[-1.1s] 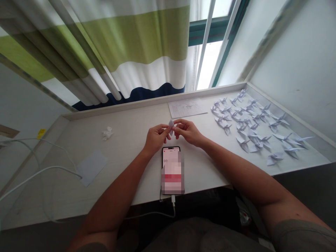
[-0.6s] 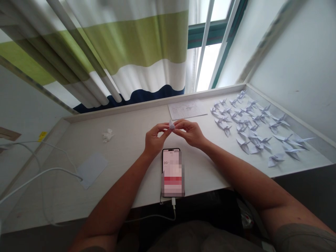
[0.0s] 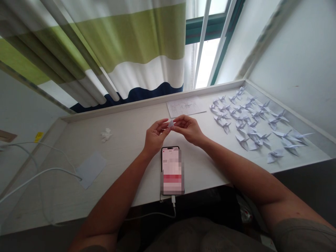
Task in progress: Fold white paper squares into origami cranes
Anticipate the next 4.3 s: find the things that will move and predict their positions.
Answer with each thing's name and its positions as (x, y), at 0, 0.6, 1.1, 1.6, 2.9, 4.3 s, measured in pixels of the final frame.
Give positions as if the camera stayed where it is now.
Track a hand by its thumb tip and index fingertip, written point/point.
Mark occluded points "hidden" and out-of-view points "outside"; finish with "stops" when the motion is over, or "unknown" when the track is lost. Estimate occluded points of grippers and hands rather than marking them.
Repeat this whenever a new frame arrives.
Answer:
left hand: (173, 129)/(168, 121) (171, 126)/(168, 125) (173, 128)/(171, 126) (173, 128)/(167, 122) (173, 131)/(173, 136) (173, 135)/(171, 142)

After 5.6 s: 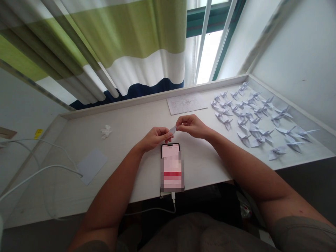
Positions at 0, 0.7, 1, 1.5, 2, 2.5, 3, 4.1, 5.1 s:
white origami crane: (173, 130) (172, 127) (172, 127) (173, 127) (173, 125) (173, 128) (174, 132) (173, 131) (169, 125)
left hand: (175, 135)/(172, 140) (175, 131)/(172, 136) (175, 131)/(172, 134) (176, 132)/(173, 136) (175, 130)/(173, 135) (174, 132)/(172, 140) (175, 137)/(170, 144) (174, 136)/(171, 143) (174, 124)/(173, 126)
right hand: (176, 129)/(177, 129) (173, 125)/(175, 128) (172, 127)/(174, 131) (173, 125)/(176, 130) (178, 116)/(176, 125) (175, 127)/(176, 126) (177, 133)/(177, 130) (176, 132)/(178, 131) (173, 127)/(173, 130)

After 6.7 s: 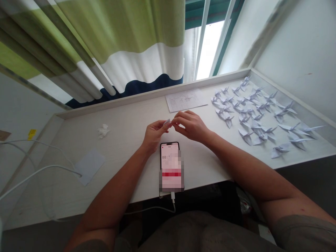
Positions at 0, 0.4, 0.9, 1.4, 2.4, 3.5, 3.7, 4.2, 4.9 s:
left hand: (172, 123)/(171, 124) (172, 121)/(171, 122) (169, 119)/(169, 121) (172, 121)/(168, 123) (171, 123)/(169, 117) (169, 125)/(170, 116) (169, 126)/(170, 118) (169, 126)/(170, 116) (169, 125)/(171, 125)

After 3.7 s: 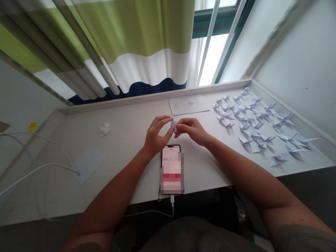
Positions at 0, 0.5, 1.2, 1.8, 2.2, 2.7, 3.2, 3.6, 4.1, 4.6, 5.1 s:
left hand: (173, 129)/(174, 120) (173, 129)/(174, 119) (173, 128)/(175, 128) (174, 128)/(169, 119) (178, 129)/(173, 125) (175, 125)/(173, 124) (178, 128)/(174, 126) (175, 126)/(173, 127) (174, 126)/(174, 127) (176, 131)/(176, 130) (176, 133)/(179, 127)

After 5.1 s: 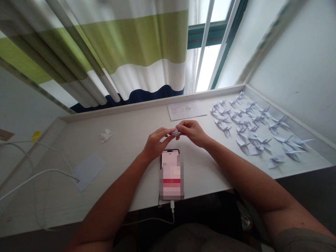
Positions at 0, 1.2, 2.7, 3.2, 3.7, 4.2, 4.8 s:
white origami crane: (176, 132) (171, 131) (212, 136) hidden hidden hidden (235, 142)
left hand: (175, 138)/(177, 131) (175, 132)/(170, 132) (214, 139)/(209, 142) (234, 142)/(230, 144) (233, 143)/(229, 144) (210, 129)/(209, 129) (164, 152)/(167, 144)
right hand: (175, 126)/(176, 132) (171, 131)/(172, 134) (214, 138)/(213, 138) (240, 141)/(235, 140) (238, 140)/(234, 142) (232, 135)/(226, 134) (168, 133)/(167, 134)

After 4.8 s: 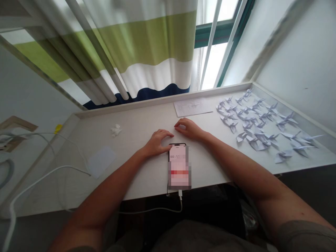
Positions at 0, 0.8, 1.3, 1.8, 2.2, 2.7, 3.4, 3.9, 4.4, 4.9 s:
white paper square: (102, 161) (102, 161) (102, 161) (102, 161) (102, 161) (104, 164) (100, 164) (169, 122) (173, 123) (177, 123)
left hand: (172, 145)/(174, 137) (171, 145)/(175, 137) (168, 137)/(170, 135) (122, 145)/(125, 140) (98, 178)/(99, 170) (100, 176)/(104, 172) (84, 163)/(91, 163) (164, 124)/(164, 123) (173, 121)/(170, 122) (177, 131)/(175, 120)
right hand: (176, 128)/(174, 129) (179, 129)/(178, 130) (180, 129)/(178, 130) (145, 143)/(142, 142) (109, 172)/(104, 171) (106, 169)/(109, 168) (98, 157)/(101, 158) (176, 122)/(176, 125) (181, 123)/(183, 127) (182, 122)/(184, 125)

